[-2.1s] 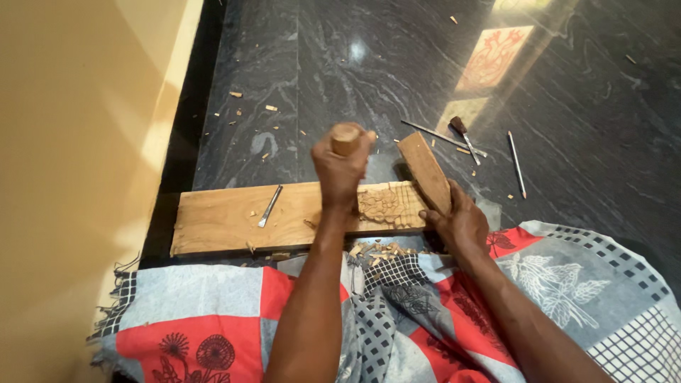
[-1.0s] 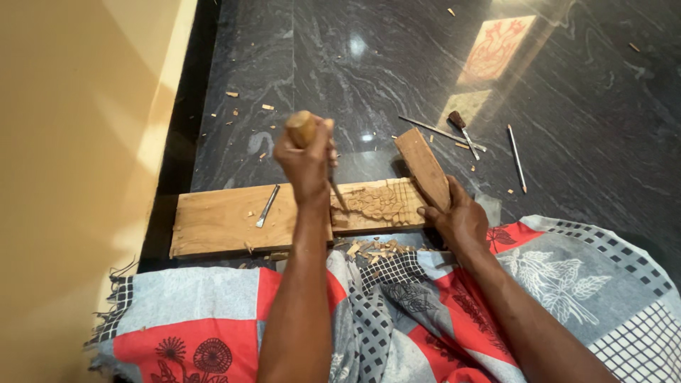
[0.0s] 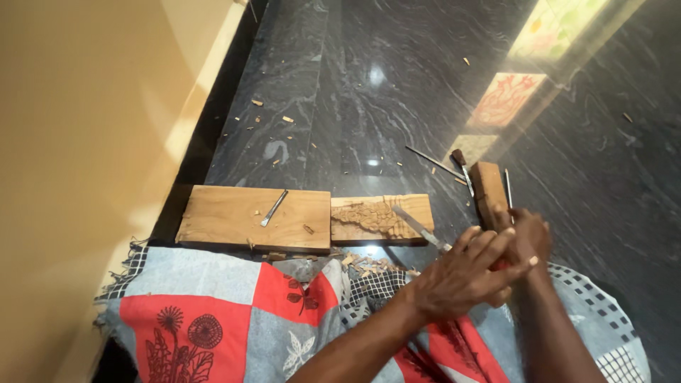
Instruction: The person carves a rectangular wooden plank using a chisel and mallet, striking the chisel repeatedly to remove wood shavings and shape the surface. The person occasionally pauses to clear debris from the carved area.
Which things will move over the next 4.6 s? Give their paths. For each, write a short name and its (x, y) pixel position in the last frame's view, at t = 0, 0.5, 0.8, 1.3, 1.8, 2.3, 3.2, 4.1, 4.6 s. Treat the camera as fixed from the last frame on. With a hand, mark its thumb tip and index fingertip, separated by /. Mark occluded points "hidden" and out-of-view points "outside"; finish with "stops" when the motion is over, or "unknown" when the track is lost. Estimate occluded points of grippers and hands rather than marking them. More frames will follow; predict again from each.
large chisel with wooden handle: (447, 249) (482, 239) (513, 216) (441, 198) (410, 225) (416, 222) (430, 203) (415, 254) (414, 253)
left hand: (507, 293)/(530, 263) (513, 362)/(546, 314) (488, 271)/(482, 234) (459, 272)/(447, 239) (386, 266)/(387, 262) (383, 243)/(390, 246) (417, 267)/(419, 259) (462, 224)/(447, 202) (439, 231)/(443, 205)
right hand: (492, 218)/(495, 225) (498, 244)/(489, 245) (509, 228)/(511, 200) (429, 216)/(441, 208) (412, 256)/(415, 189) (418, 252)/(427, 196) (430, 221)/(437, 201) (427, 281)/(417, 253) (421, 268)/(418, 235)

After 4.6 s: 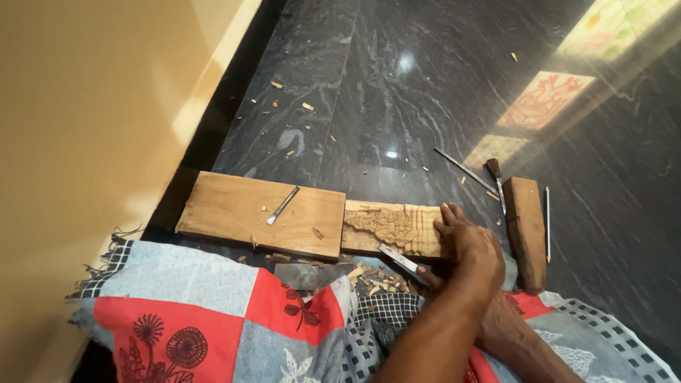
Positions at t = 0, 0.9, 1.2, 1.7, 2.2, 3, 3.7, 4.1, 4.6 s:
large chisel with wooden handle: (427, 278) (419, 270) (416, 270) (416, 270) (416, 271) (413, 270) (412, 266) (416, 266) (428, 294)
left hand: (456, 249)/(463, 221) (480, 244)/(468, 233) (477, 240)/(473, 231) (477, 238)/(472, 233) (479, 238)/(474, 235) (481, 236)/(476, 231) (482, 230)/(477, 231) (485, 231)/(482, 231) (483, 237)/(475, 232)
right hand: (434, 295)/(435, 258) (433, 304)/(419, 273) (440, 305)/(435, 288) (430, 302)/(431, 280) (443, 317)/(451, 310) (435, 305)/(425, 275) (424, 303)/(413, 265) (435, 302)/(432, 272) (449, 325)/(452, 298)

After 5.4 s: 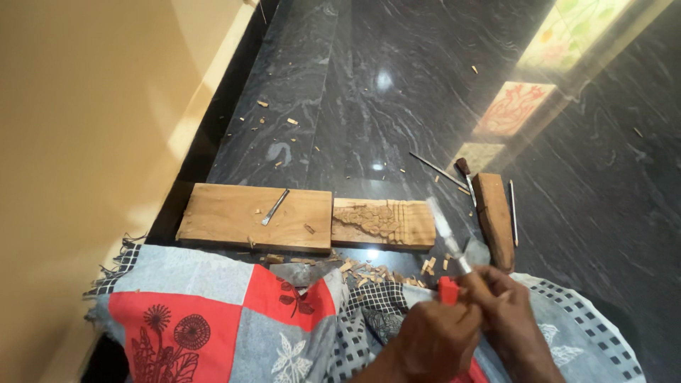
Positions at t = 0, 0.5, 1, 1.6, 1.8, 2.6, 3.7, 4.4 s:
large chisel with wooden handle: (461, 262) (460, 252) (390, 200) (356, 185) (359, 187) (401, 193) (348, 190) (369, 193)
wooden block mallet: (494, 220) (494, 220) (494, 220) (494, 216) (492, 218) (501, 197) (465, 217) (467, 212)
left hand: (473, 333)/(471, 320) (422, 285)/(428, 264) (408, 217)/(407, 208) (370, 190)/(364, 180) (375, 194)/(367, 178) (409, 206)/(406, 181) (363, 197)/(359, 186) (382, 203)/(379, 190)
right hand: (470, 280)/(463, 275) (467, 279)/(464, 260) (511, 222)/(506, 200) (486, 238)/(509, 229) (480, 236)/(497, 236) (492, 220)/(506, 215) (454, 254)/(465, 240) (454, 249)/(469, 234)

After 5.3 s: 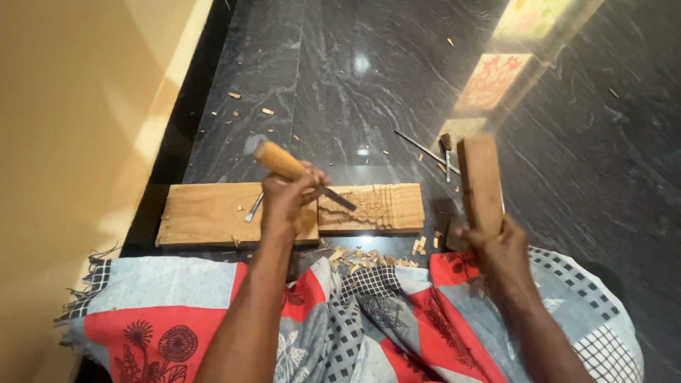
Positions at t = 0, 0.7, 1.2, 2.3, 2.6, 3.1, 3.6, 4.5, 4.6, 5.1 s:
large chisel with wooden handle: (303, 177) (362, 171) (359, 169) (368, 175) (373, 180) (288, 155) (334, 177) (367, 179) (375, 179) (385, 180)
wooden block mallet: (482, 191) (479, 191) (472, 188) (403, 114) (424, 125) (415, 183) (463, 167) (488, 173) (487, 164) (438, 145)
left hand: (319, 174)/(313, 167) (381, 154)/(379, 153) (373, 157)/(377, 153) (384, 172)/(386, 166) (394, 189)/(394, 181) (298, 124)/(294, 114) (346, 144)/(336, 139) (396, 163)/(385, 158) (410, 165)/(398, 154) (414, 172)/(404, 158)
right hand: (460, 228)/(475, 207) (457, 225)/(471, 216) (453, 222)/(468, 214) (452, 123)/(440, 90) (451, 173)/(463, 126) (406, 218)/(429, 205) (439, 200)/(452, 197) (459, 211)/(481, 202) (462, 201)/(491, 187) (466, 198)/(480, 157)

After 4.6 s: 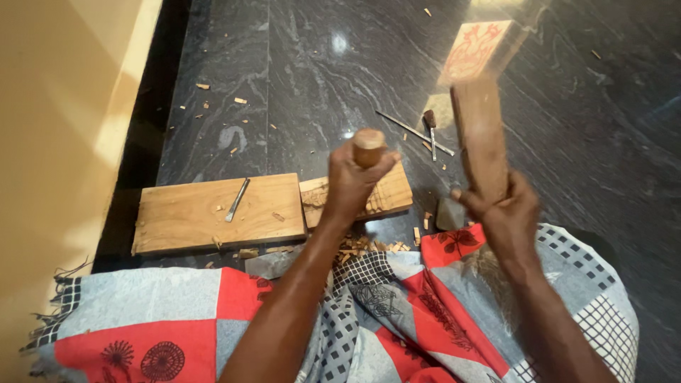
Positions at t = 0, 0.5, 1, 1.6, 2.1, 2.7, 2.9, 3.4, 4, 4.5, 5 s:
large chisel with wooden handle: (364, 168) (374, 169) (231, 154) (207, 152) (211, 159) (214, 158) (212, 156) (215, 157) (196, 155) stops
wooden block mallet: (482, 147) (429, 130) (415, 178) (392, 178) stops
carved wooden plank: (356, 194) (356, 194) (356, 194) (348, 193) (337, 185) (348, 212) (348, 209) (345, 162) (363, 200) (355, 205) (358, 219)
left hand: (399, 152)/(387, 140) (405, 158)/(393, 144) (213, 106)/(209, 109) (181, 107)/(177, 114) (188, 114)/(184, 120) (187, 115)/(185, 118) (192, 113)/(184, 117) (193, 115)/(188, 117) (173, 112)/(168, 116) (180, 111)/(173, 114) (179, 111)/(171, 115)
right hand: (456, 186)/(486, 169) (460, 183)/(474, 139) (412, 208)/(433, 191) (353, 200)/(342, 183) (324, 208)/(370, 164) (376, 224)/(342, 185) (361, 212)/(338, 182) (349, 159)/(347, 135) (367, 190)/(359, 171) (360, 208)/(352, 180) (370, 226)/(353, 189)

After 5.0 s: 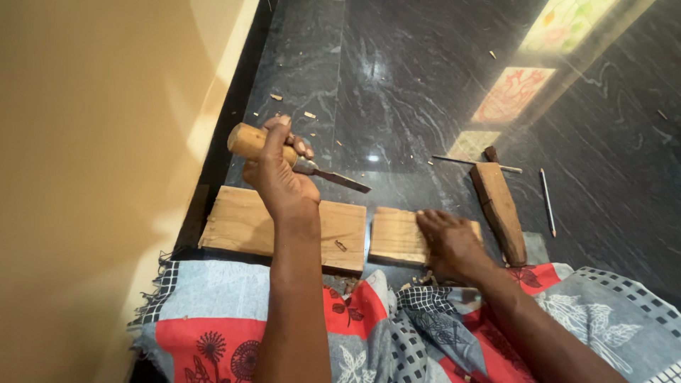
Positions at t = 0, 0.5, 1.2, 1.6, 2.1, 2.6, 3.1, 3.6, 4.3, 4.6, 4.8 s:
large chisel with wooden handle: (300, 163) (302, 165) (366, 168) (442, 190) (464, 185) (464, 180) (417, 182) (436, 182) (409, 190) (497, 227) (538, 248)
wooden block mallet: (498, 212) (498, 212) (505, 204) (544, 208) (643, 224) (637, 215) (566, 208) (549, 212) (583, 204) (597, 194) outside
carved wooden plank: (425, 240) (416, 226) stops
left hand: (288, 120)/(280, 124) (290, 123)/(284, 126) (390, 137)/(369, 123) (490, 169)/(467, 157) (495, 167)/(476, 156) (501, 166)/(496, 160) (425, 147)/(418, 128) (476, 170)/(465, 137) (422, 186)/(434, 155) (561, 239)/(554, 200) (594, 257)/(579, 242)
right hand: (430, 248)/(418, 209) (418, 236)/(402, 201) (494, 227)/(508, 220) (504, 220)/(499, 219) (578, 239)/(574, 234) (570, 237)/(567, 232) (494, 238)/(503, 224) (488, 233)/(493, 230) (502, 220)/(510, 220) (542, 215)/(540, 211) (625, 237)/(641, 239)

